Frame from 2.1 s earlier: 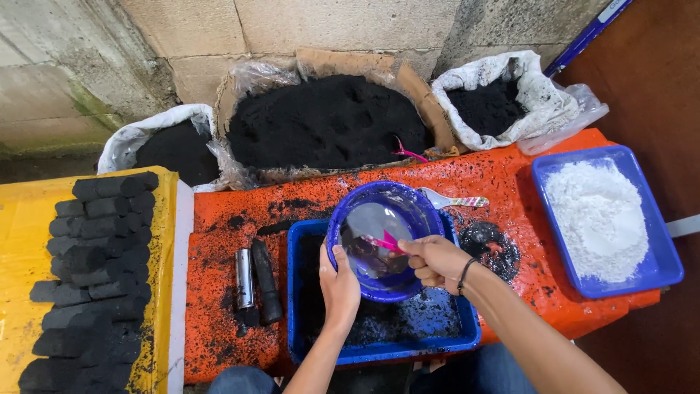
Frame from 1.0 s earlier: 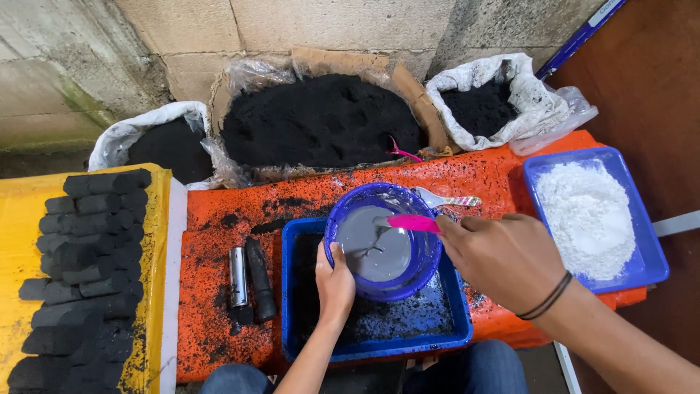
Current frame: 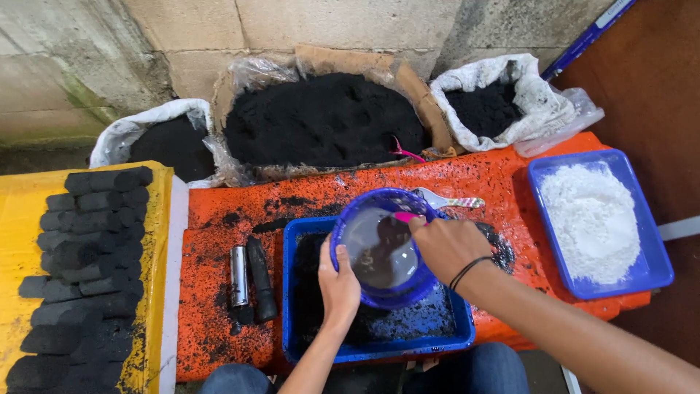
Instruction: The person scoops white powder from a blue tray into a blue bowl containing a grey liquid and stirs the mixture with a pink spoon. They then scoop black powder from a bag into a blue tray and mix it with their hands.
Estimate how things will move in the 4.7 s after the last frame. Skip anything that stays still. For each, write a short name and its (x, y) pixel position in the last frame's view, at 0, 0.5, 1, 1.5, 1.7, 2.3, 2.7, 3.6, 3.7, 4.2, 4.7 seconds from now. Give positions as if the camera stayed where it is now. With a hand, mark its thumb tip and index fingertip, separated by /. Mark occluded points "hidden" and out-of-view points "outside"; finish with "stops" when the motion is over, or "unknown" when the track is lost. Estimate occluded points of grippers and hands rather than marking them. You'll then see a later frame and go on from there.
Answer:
round blue bowl: (387, 247) (381, 253) (381, 248) (382, 240) (378, 239) (377, 238) (380, 238) (397, 245) (402, 250) (457, 239) (533, 264)
pink plastic spoon: (406, 218) (419, 259) (392, 270) (382, 250) (383, 241) (406, 219) (429, 205) (440, 241) (447, 244) (495, 245) (560, 289)
left hand: (342, 242)/(337, 229) (336, 243)/(331, 232) (335, 243)/(329, 233) (336, 241)/(330, 230) (331, 243)/(323, 231) (332, 240)/(325, 230) (332, 238)/(325, 230) (350, 239)/(338, 232) (351, 247)/(340, 240) (406, 241)/(402, 230) (497, 250)/(471, 233)
right hand: (433, 236)/(424, 223) (429, 268)/(431, 269) (399, 273)/(397, 278) (388, 251)/(391, 255) (389, 243)/(387, 244) (414, 229)/(414, 223) (443, 219)/(441, 205) (447, 253)/(441, 243) (454, 252)/(455, 221) (520, 261)/(525, 245) (568, 294)/(578, 292)

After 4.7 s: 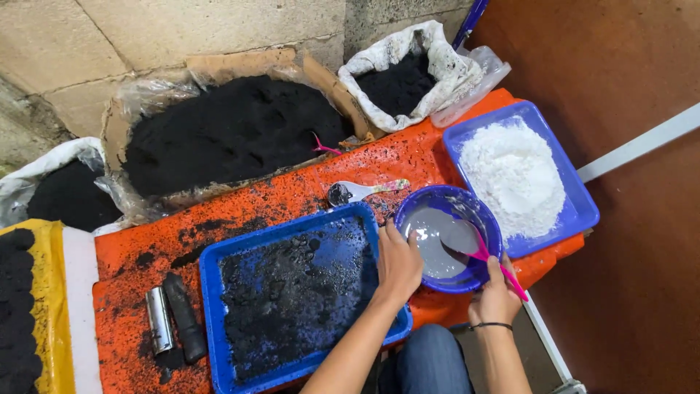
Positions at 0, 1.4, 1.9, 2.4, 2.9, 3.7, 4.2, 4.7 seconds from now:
pink plastic spoon with black stains: (322, 148) (317, 144) (312, 140) (308, 125) (299, 122) (284, 135) (270, 143) (284, 131)
left hand: (413, 232)/(390, 219) (228, 241)/(241, 238) (237, 237)/(251, 234) (239, 237)/(253, 235) (234, 236)/(249, 233) stops
right hand: (491, 259)/(504, 253) (327, 140)/(336, 136) (320, 145)/(325, 154) (311, 128)/(327, 139) (301, 123)/(317, 139) (292, 137)/(307, 153) (275, 138)/(280, 157) (290, 128)/(294, 147)

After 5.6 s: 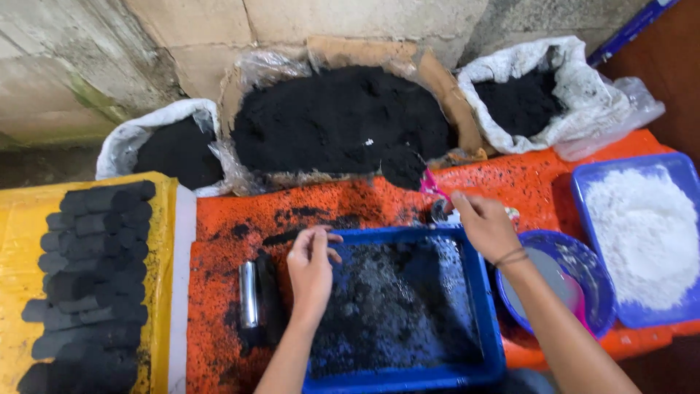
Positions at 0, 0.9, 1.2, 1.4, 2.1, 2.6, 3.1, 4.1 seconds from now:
pink plastic spoon with black stains: (427, 184) (418, 296) (433, 281) (450, 232) (398, 105) (348, 109) (321, 125) (422, 252)
left hand: (320, 232)/(332, 231) (312, 238)/(324, 236) (310, 236)/(321, 236) (311, 237)/(323, 236) (334, 230)/(348, 234) (336, 229)/(350, 232) (334, 229)/(347, 232) (312, 228)/(324, 227)
right hand: (451, 197)/(452, 224) (442, 322)/(449, 310) (460, 313)/(465, 304) (483, 260)/(473, 273) (407, 121)/(410, 125) (358, 123)/(356, 129) (329, 130)/(333, 146) (447, 266)/(435, 264)

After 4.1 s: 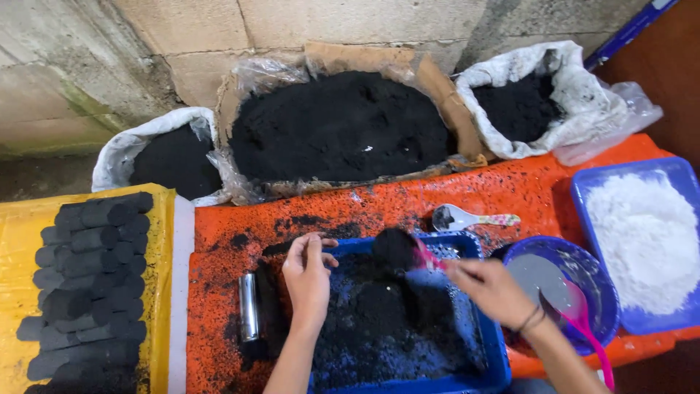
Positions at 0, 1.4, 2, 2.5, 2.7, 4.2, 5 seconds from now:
pink plastic spoon with black stains: (424, 258) (322, 86) (303, 104) (359, 143) (416, 228) (413, 132) (421, 147)
left hand: (314, 238)/(325, 236) (311, 233)/(325, 236) (309, 233)/(323, 235) (303, 234)/(312, 236) (297, 237)/(308, 238) (289, 232)/(302, 233) (292, 237)/(302, 237)
right hand: (450, 272)/(437, 270) (335, 101)/(336, 103) (315, 109)/(312, 116) (383, 151)/(377, 155) (440, 240)/(450, 266) (428, 138)/(432, 148) (466, 234)/(470, 220)

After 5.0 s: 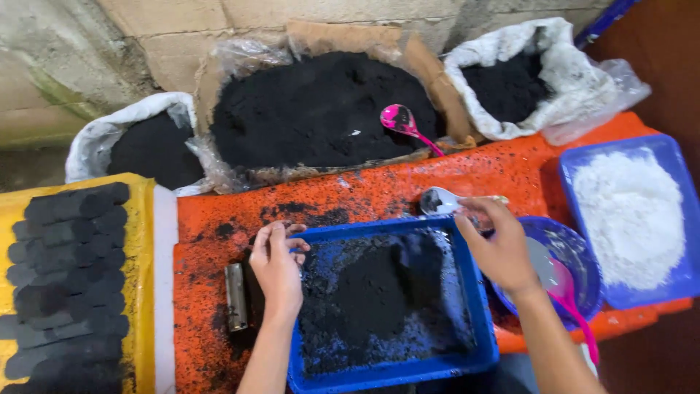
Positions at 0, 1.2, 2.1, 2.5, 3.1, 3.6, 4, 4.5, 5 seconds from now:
round blue bowl: (550, 271) (550, 271) (550, 271) (550, 271) (550, 271) (550, 271) (550, 271) (531, 270) (538, 269)
left hand: (277, 225)/(288, 225) (319, 238)/(329, 239) (321, 240)/(332, 240) (320, 239)/(332, 238) (320, 242)/(329, 238) (327, 240)/(338, 239) (446, 259)/(448, 252) (507, 239)/(493, 240) (515, 238)/(498, 223)
right hand: (455, 217)/(458, 203) (361, 318)/(365, 285) (357, 322)/(361, 290) (400, 294)/(388, 276) (387, 290)/(393, 278) (403, 304)/(389, 290) (552, 299)/(562, 292) (586, 317)/(604, 316) (601, 317)/(588, 312)

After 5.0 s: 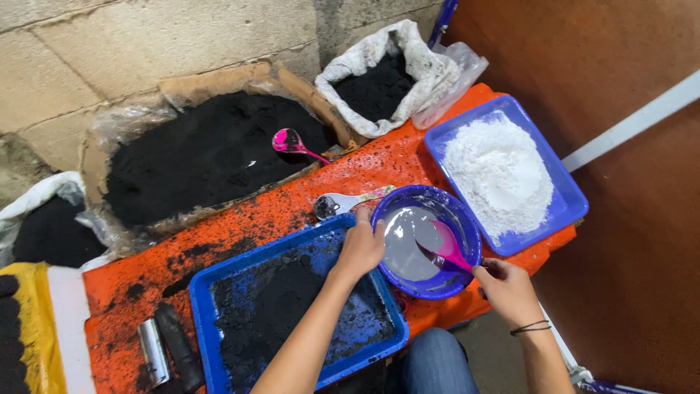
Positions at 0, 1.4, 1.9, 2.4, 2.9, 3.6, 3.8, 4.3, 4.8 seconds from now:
round blue bowl: (425, 241) (234, 261) (240, 263) (244, 264) (236, 261) (239, 263) (240, 264) (248, 264) (246, 265)
pink plastic spoon: (457, 258) (284, 238) (288, 239) (291, 242) (266, 243) (272, 270) (275, 274) (281, 270) (285, 261)
left hand: (381, 221)/(373, 211) (192, 283)/(191, 286) (199, 284)/(196, 288) (202, 285)/(199, 289) (195, 284)/(193, 288) (196, 285)/(192, 290) (198, 284)/(195, 289) (205, 286)/(204, 290) (201, 289)/(202, 293)
right hand: (475, 268)/(470, 266) (300, 246)/(305, 242) (306, 248)/(313, 244) (312, 251)/(315, 245) (290, 258)/(281, 252) (298, 278)/(291, 275) (303, 284)/(295, 279) (304, 279)/(301, 273) (306, 270)/(305, 265)

